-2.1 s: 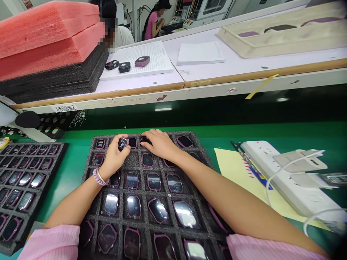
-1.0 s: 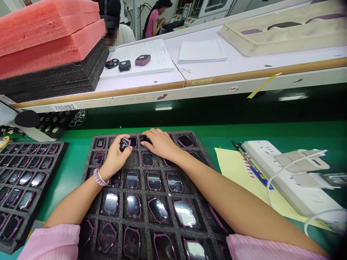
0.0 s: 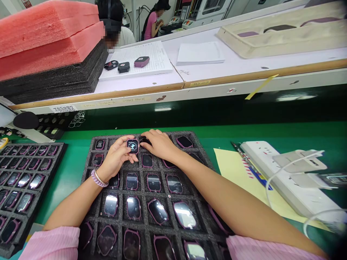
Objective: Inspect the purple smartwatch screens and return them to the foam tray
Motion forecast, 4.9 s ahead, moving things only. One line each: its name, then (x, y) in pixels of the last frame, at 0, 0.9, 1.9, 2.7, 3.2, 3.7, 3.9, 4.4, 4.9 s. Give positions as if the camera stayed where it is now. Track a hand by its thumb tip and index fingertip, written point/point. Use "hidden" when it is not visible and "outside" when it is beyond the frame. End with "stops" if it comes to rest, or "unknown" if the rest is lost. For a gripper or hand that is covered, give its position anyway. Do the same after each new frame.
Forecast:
purple smartwatch: (132, 146) (132, 147) (134, 149) (135, 151) (145, 225) (145, 233) (143, 197) (136, 147) (135, 143)
left hand: (133, 148)/(133, 138) (135, 149)/(134, 140) (135, 148)/(135, 141) (137, 150)/(139, 139) outside/(175, 209) unknown

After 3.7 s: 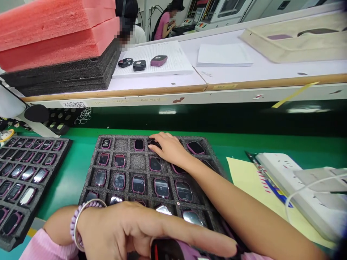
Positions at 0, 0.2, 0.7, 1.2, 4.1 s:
purple smartwatch: (173, 251) (165, 207) (149, 149) (146, 145) (115, 146)

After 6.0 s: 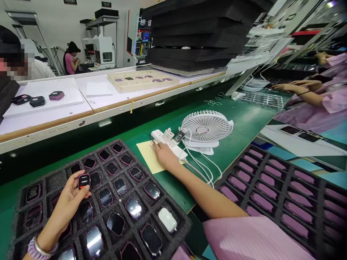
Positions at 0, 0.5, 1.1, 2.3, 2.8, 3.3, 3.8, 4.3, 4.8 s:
blue-handled tweezers: (155, 144) (151, 145) (161, 136) (161, 137) (162, 137) (161, 137) (161, 137) (161, 136) (165, 136)
right hand: (157, 149)/(151, 144) (148, 142)/(144, 140) (144, 137)/(146, 140) (146, 144)/(147, 144) (147, 143)/(147, 144) (147, 144)/(147, 145) (147, 144)/(147, 144) (148, 144)/(148, 144) (150, 142)/(148, 142)

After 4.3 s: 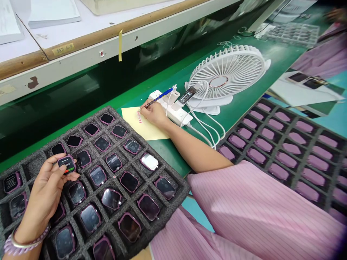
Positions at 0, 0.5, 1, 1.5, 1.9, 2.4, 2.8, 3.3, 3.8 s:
purple smartwatch: (66, 165) (67, 165) (70, 166) (70, 167) (69, 169) (65, 171) (62, 169) stops
blue-handled tweezers: (158, 97) (163, 98) (152, 122) (136, 140) (111, 166) (108, 153) (108, 149) stops
left hand: (70, 162)/(65, 155) (70, 163)/(65, 155) (72, 171)/(69, 155) (74, 175)/(71, 155) (75, 175)/(69, 157) (75, 179)/(67, 155) (70, 176)/(63, 156) (68, 172)/(64, 159) (66, 173)/(62, 158)
right hand: (142, 110)/(142, 110) (144, 107)/(142, 108) (141, 116)/(140, 119) unknown

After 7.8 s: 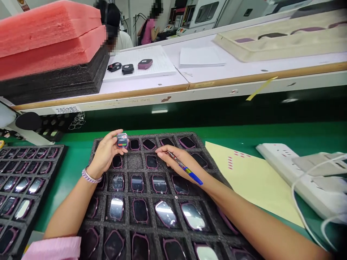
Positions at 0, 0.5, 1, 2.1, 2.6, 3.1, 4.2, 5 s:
purple smartwatch: (123, 140) (121, 142) (117, 143) (117, 140) (119, 138) (123, 79) (116, 83) (116, 83)
blue-handled tweezers: (184, 168) (183, 167) (186, 168) (187, 167) (190, 170) (198, 173) (191, 173) (229, 163)
left hand: (121, 137)/(122, 131) (126, 149)/(123, 133) (118, 148)/(117, 137) (120, 141)/(118, 131) (126, 137)/(122, 127) (126, 87)/(123, 72) (103, 149)/(96, 143) (141, 144)/(136, 141)
right hand: (159, 154)/(155, 155) (158, 154)/(155, 155) (157, 154)/(155, 156) (157, 155)/(156, 158) (157, 155)/(156, 159) (157, 155)/(155, 158) (157, 156)/(154, 159) (171, 146)/(167, 141)

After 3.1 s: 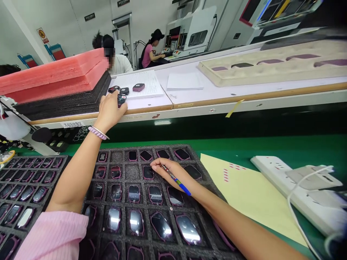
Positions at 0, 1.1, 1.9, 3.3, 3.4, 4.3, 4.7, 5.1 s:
blue-handled tweezers: (176, 180) (171, 180) (198, 172) stops
left hand: (124, 106)/(122, 93) (105, 159)/(98, 154) (139, 155)/(135, 152) (133, 159)/(131, 148) (133, 159)/(131, 148) stops
right hand: (153, 166)/(152, 169) (153, 167)/(151, 170) (167, 157)/(164, 153) (147, 162)/(139, 150) (148, 161)/(140, 147) (148, 165)/(142, 152) stops

